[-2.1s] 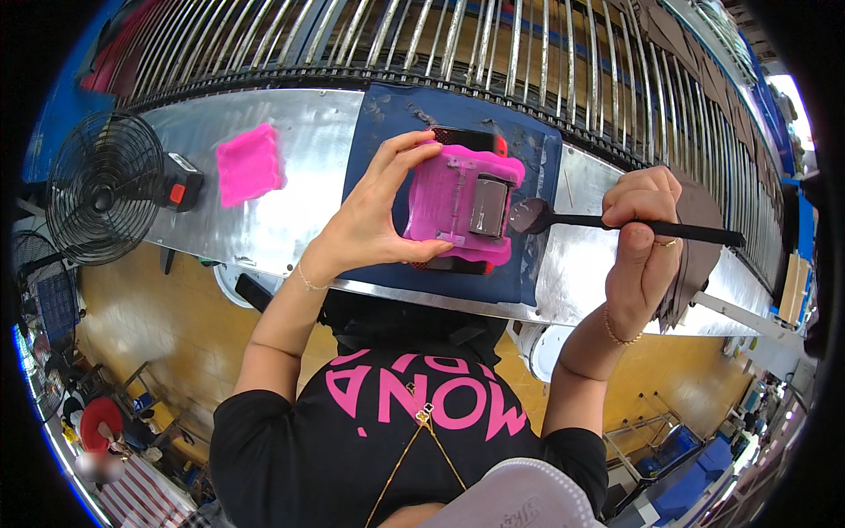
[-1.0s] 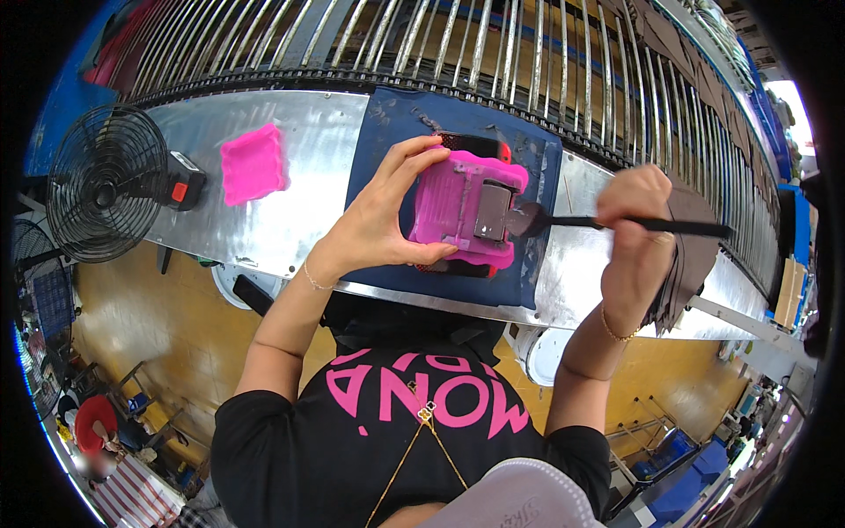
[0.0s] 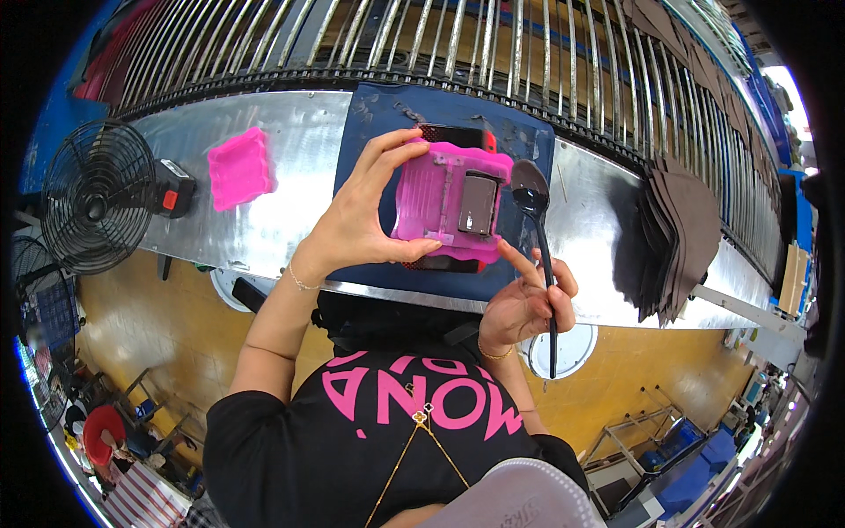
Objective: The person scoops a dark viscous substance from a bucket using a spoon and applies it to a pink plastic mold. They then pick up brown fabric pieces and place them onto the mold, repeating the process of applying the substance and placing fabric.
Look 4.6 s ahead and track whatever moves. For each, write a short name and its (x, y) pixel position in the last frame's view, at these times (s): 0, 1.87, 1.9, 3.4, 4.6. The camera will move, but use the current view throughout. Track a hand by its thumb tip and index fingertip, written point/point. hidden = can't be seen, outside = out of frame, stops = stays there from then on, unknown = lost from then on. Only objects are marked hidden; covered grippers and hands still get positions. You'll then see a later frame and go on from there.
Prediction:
black long-handled spoon: (544, 251) (536, 251) (539, 253) (605, 241) (548, 191)
right hand: (547, 312)/(550, 286) (543, 308)/(547, 289) (550, 312)/(554, 291) (650, 263)/(621, 237) (511, 197)/(532, 182)

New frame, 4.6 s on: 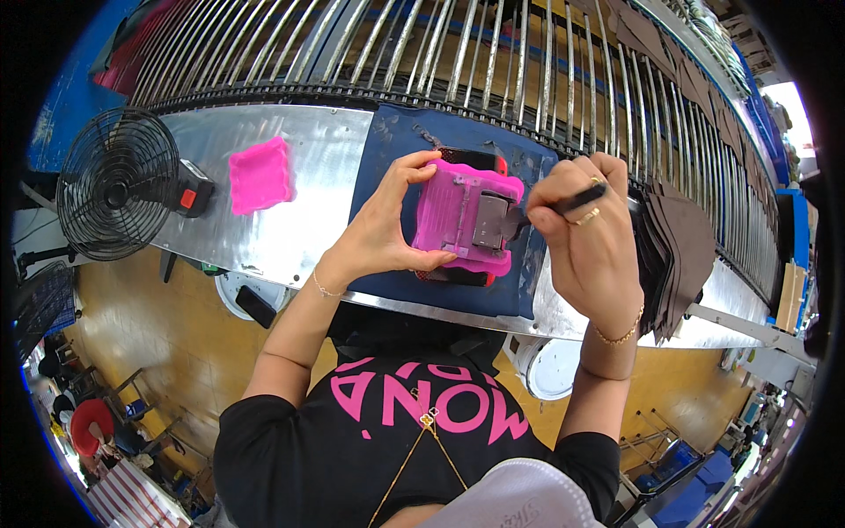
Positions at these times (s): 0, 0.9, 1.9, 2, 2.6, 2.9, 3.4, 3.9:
black long-handled spoon: (554, 209) (622, 229) (569, 416) (553, 415) (509, 391) (528, 352) (534, 364) (545, 386)
left hand: (449, 258)/(439, 171) (453, 258)/(432, 146) (543, 401)/(589, 390) (545, 392)/(573, 384) (524, 383)/(536, 379) (519, 367)/(529, 362) (512, 361)/(523, 355) (512, 361)/(520, 353)
right hand: (522, 213)/(541, 201) (656, 230)/(625, 224) (573, 431)/(575, 426) (555, 429)/(556, 424) (521, 386)/(519, 387) (523, 356)/(525, 357) (533, 369)/(532, 369) (556, 387)/(548, 388)

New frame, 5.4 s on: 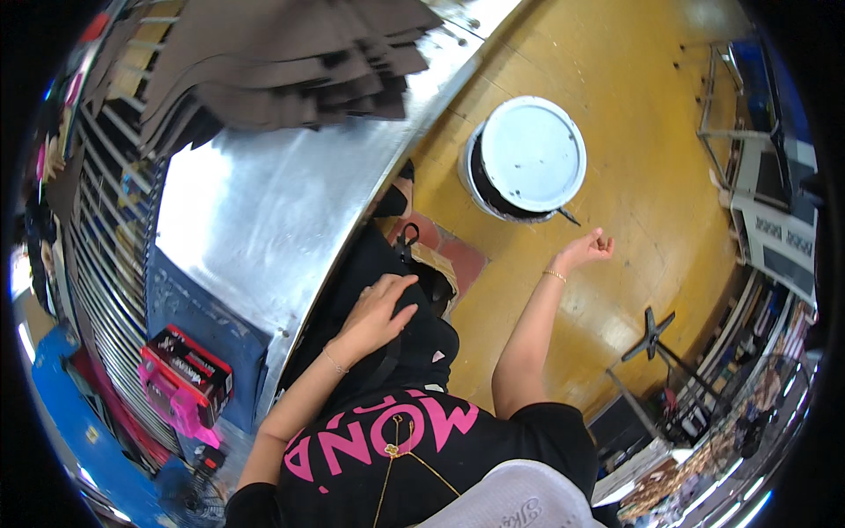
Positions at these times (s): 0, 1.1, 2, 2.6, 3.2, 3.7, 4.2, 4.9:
brown curved fabric piece: hidden (363, 11) outside outside (71, 306) (115, 329) (163, 249) (95, 257)
left hand: (413, 309)/(414, 278) (383, 365)/(384, 343) (348, 402)/(348, 396) (210, 474)/(204, 461) (126, 449)/(115, 430) (159, 466)/(154, 459) (160, 412)/(157, 409) (101, 410)/(106, 407)
right hand: (600, 228)/(609, 238) (503, 179)/(509, 174) outside outside (105, 381)/(89, 362) (158, 381)/(152, 380) (196, 281)/(192, 275) (61, 288)/(61, 257)

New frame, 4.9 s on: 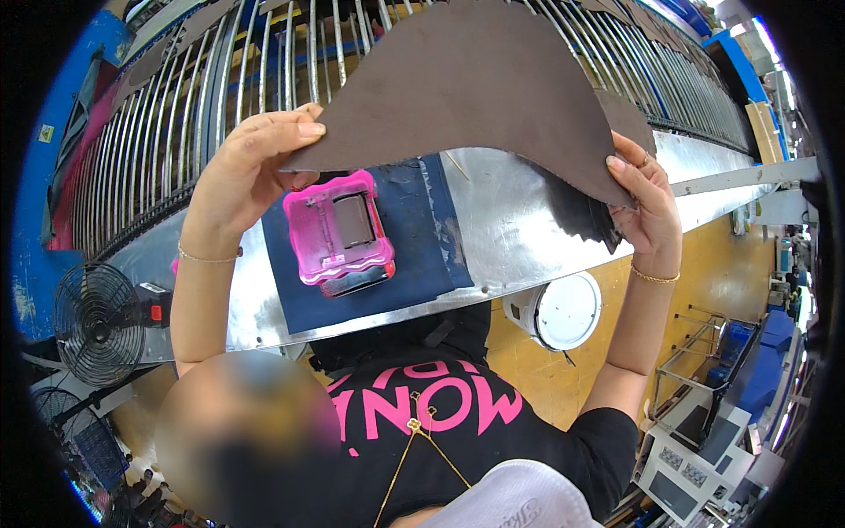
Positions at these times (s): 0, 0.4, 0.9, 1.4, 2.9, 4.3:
brown curved fabric piece: (475, 92) (450, 76) (402, 63) (308, 116) (445, 84) (308, 101)
left hand: (308, 126)/(318, 137) (250, 133)/(272, 136) (189, 176)/(179, 175) (146, 256)/(139, 249) (233, 131)/(259, 135) (124, 239)/(120, 228)
right hand: (619, 164)/(602, 137) (600, 143)/(579, 115) (500, 170)/(511, 140) (367, 209)/(359, 204) (570, 155)/(557, 123) (355, 207)/(364, 208)

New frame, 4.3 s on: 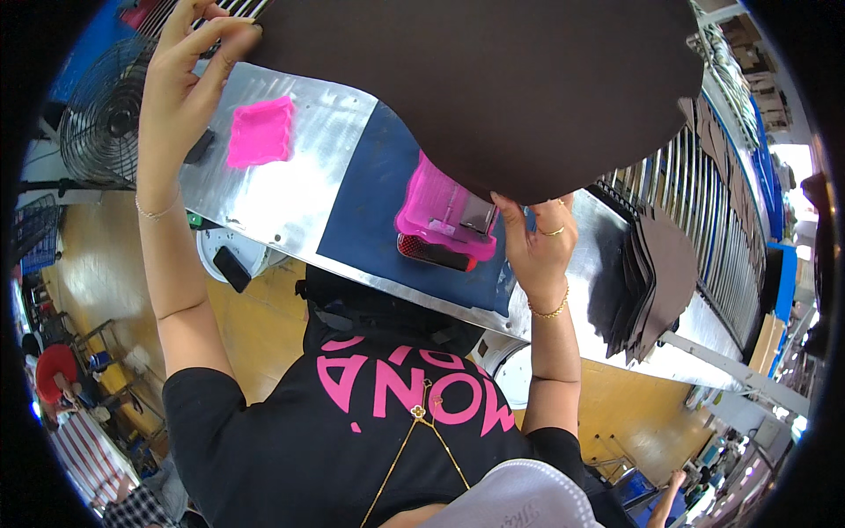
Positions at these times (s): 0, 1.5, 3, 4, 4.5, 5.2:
brown curved fabric piece: (502, 73) (615, 192) (539, 38) (451, 35) stops
left hand: (245, 40)/(248, 26) (451, 146)/(449, 137) (406, 28)/(399, 33) (410, 162)/(428, 154) (411, 124)/(461, 146) (417, 110)/(469, 101)
right hand: (496, 196)/(510, 204) (590, 273)/(591, 271) (609, 134)/(609, 119) (460, 305)/(526, 187) (457, 278)/(537, 175) (465, 285)/(549, 173)

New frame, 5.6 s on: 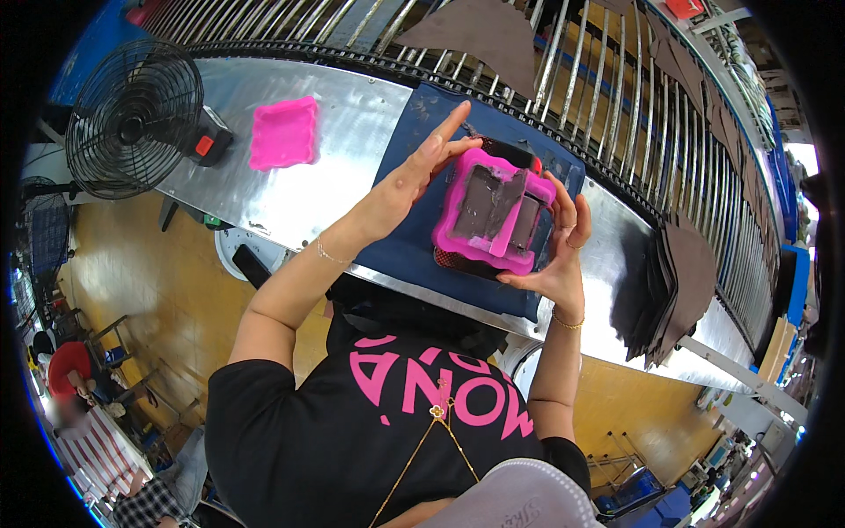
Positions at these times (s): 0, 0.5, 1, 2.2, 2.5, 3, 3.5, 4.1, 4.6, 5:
pink plastic roller container: (495, 211) (513, 214) (509, 214) (491, 212) stops
brown curved fabric piece: (687, 279) (687, 279) (687, 279) (687, 279) (687, 279) (687, 279) (687, 279) (683, 285) (699, 280) (684, 144)
left hand: (430, 134)/(464, 108) (443, 154)/(479, 92) (448, 131)/(479, 85) (501, 228)/(434, 107) (492, 232)/(449, 102) (457, 199)/(406, 107) (401, 182)/(406, 143) (381, 187)/(383, 162) (385, 157)/(384, 110) (512, 94)/(499, 37)
right hand: (492, 280)/(581, 190) (499, 280)/(613, 216) (497, 286)/(606, 208) (488, 273)/(569, 188) (489, 276)/(573, 191) (682, 286)/(663, 228) (542, 266)/(563, 245) (676, 333)/(675, 345) (700, 324)/(704, 329) (698, 260)/(710, 252)

